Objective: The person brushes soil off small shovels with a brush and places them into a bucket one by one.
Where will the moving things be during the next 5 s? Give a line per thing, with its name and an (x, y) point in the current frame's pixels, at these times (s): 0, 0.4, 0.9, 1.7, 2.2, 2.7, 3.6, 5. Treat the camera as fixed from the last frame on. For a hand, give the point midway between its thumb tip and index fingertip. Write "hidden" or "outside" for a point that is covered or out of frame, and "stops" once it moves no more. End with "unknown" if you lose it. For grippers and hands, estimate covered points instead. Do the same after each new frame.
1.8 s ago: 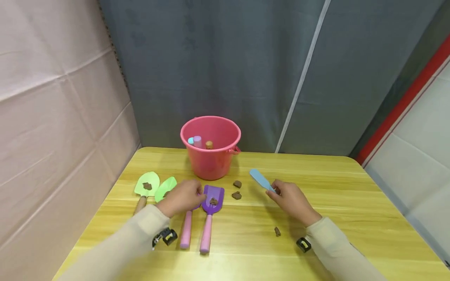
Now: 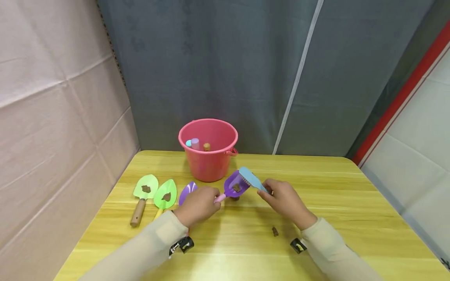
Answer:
light blue brush: (253, 180) (241, 189) (245, 189) (256, 179) (243, 190) (255, 185) (261, 179) (235, 188)
right hand: (261, 194) (250, 203) (254, 203) (264, 193) (254, 204) (264, 198) (268, 192) (246, 202)

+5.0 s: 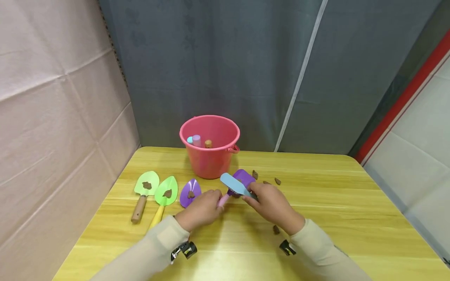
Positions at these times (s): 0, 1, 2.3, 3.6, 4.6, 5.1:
light blue brush: (236, 186) (244, 186) (248, 179) (241, 186) (238, 186) (250, 181)
right hand: (247, 200) (254, 199) (257, 194) (252, 199) (250, 199) (259, 195)

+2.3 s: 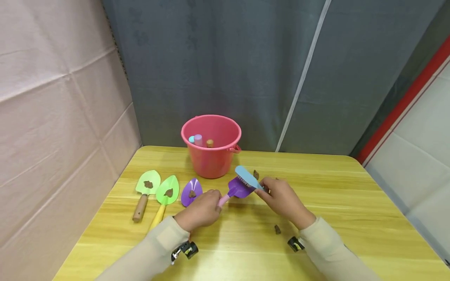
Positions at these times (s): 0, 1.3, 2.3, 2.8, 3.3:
light blue brush: (249, 179) (242, 185) (239, 185) (251, 181) hidden

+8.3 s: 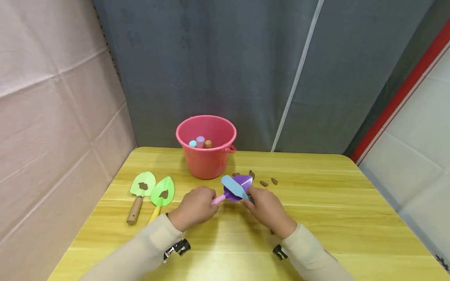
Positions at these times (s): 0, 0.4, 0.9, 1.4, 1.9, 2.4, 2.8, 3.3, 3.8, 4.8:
light blue brush: (236, 188) (239, 187) (249, 182) (240, 185) (242, 186) (250, 178) (237, 189) (242, 187) (254, 183) (257, 182)
pointed purple shovel with pink handle: (231, 195) (231, 194) (227, 193) (228, 194) (228, 194) (229, 194) (228, 195) (227, 195) (224, 198) (221, 187)
left hand: (215, 208) (215, 208) (211, 208) (213, 209) (212, 210) (212, 210) (212, 210) (210, 210) (205, 213) (207, 203)
right hand: (245, 203) (248, 202) (257, 196) (249, 199) (252, 201) (257, 194) (248, 204) (253, 201) (261, 197) (264, 196)

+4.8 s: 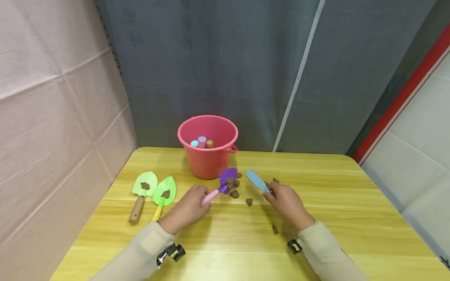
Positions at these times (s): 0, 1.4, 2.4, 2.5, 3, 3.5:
light blue brush: (259, 182) (235, 189) (250, 181) (251, 181) (254, 174) (239, 186)
pointed purple shovel with pink handle: (222, 187) (230, 194) stops
left hand: (208, 203) (216, 211) stops
right hand: (266, 196) (246, 204) (259, 197) (259, 196) (260, 191) (250, 201)

